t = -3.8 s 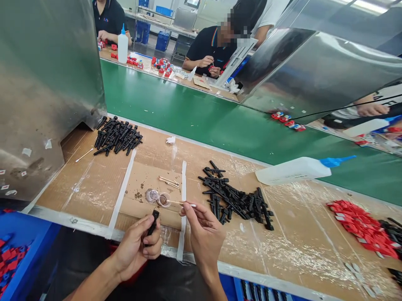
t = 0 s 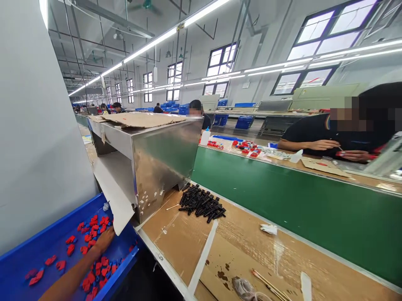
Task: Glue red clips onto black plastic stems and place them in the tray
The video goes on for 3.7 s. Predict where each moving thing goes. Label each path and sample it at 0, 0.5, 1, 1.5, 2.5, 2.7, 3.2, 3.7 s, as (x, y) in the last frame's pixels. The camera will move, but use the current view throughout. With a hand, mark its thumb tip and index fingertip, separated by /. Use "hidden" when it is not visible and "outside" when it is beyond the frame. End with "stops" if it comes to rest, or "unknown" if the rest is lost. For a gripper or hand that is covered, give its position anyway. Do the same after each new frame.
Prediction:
red and blue clip: hidden hidden (225, 298) outside outside outside outside outside

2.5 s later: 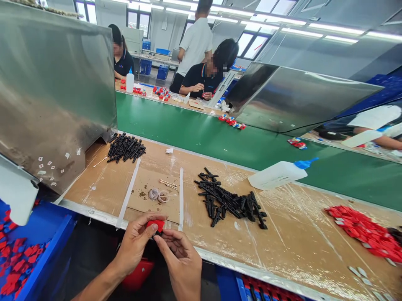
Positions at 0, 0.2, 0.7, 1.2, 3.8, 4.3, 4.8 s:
black plastic stem: (158, 235) (155, 240) (165, 252) (167, 255) hidden hidden hidden
red and blue clip: (155, 226) (160, 232) (183, 240) (183, 251) hidden hidden hidden
left hand: (157, 224)/(163, 215) (156, 228)/(161, 207) (168, 262)/(173, 225) (169, 262)/(178, 234) unknown
right hand: (157, 238)/(164, 231) (152, 247)/(161, 222) (177, 262)/(181, 228) (176, 269)/(178, 235) outside (265, 218)/(267, 217) (218, 275)/(215, 268)

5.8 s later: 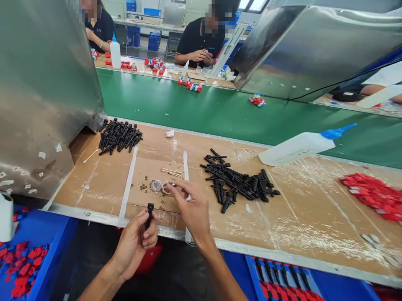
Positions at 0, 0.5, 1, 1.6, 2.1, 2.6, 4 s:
wooden cotton swab: (173, 186) (178, 187) (182, 189) (176, 206) (168, 210) (167, 210) (180, 191)
right hand: (172, 186)/(170, 184) (184, 188)/(183, 185) (187, 189)/(188, 187) (180, 208)/(181, 203) (170, 213)/(169, 206) (169, 214)/(168, 207) (181, 193)/(181, 188)

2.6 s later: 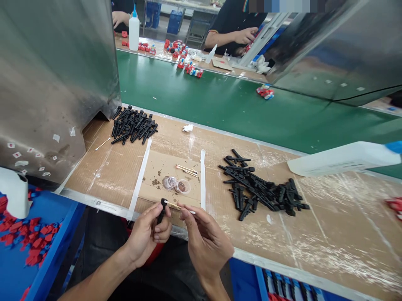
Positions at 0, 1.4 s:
wooden cotton swab: (180, 208) (196, 190)
right hand: (184, 214)/(185, 207) (200, 194)/(199, 188)

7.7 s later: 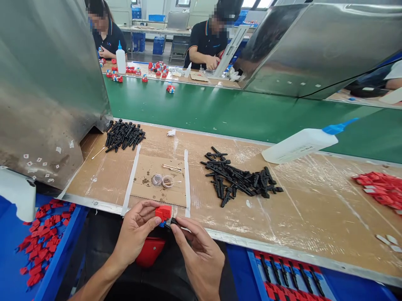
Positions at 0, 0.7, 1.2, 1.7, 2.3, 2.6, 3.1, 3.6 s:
black plastic stem: (173, 223) (178, 229) (174, 227) (170, 250) (174, 242) (174, 246) (180, 250) (181, 246)
red and blue clip: (163, 215) (164, 213) (166, 214) (168, 232) (187, 234) (190, 236) (192, 243) (193, 239)
left hand: (162, 217)/(160, 207) (162, 215)/(160, 205) (164, 216)/(162, 207) (163, 233)/(160, 191) (176, 249)/(180, 221) (176, 254)/(178, 222) (174, 253)/(183, 229) (177, 248)/(182, 225)
right hand: (173, 228)/(175, 220) (179, 224)/(182, 217) (174, 225)/(176, 217) (172, 244)/(168, 212) (181, 256)/(185, 218) (184, 263)/(185, 219) (185, 263)/(188, 229) (187, 260)/(189, 223)

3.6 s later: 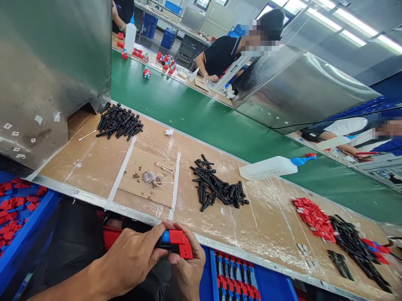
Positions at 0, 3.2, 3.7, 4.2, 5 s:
black plastic stem: hidden hidden (256, 214) (153, 224) (140, 201)
right hand: (172, 261)/(176, 224) (244, 201)/(247, 197) (271, 231)/(272, 223) (174, 219)/(176, 207) (164, 177)/(162, 174)

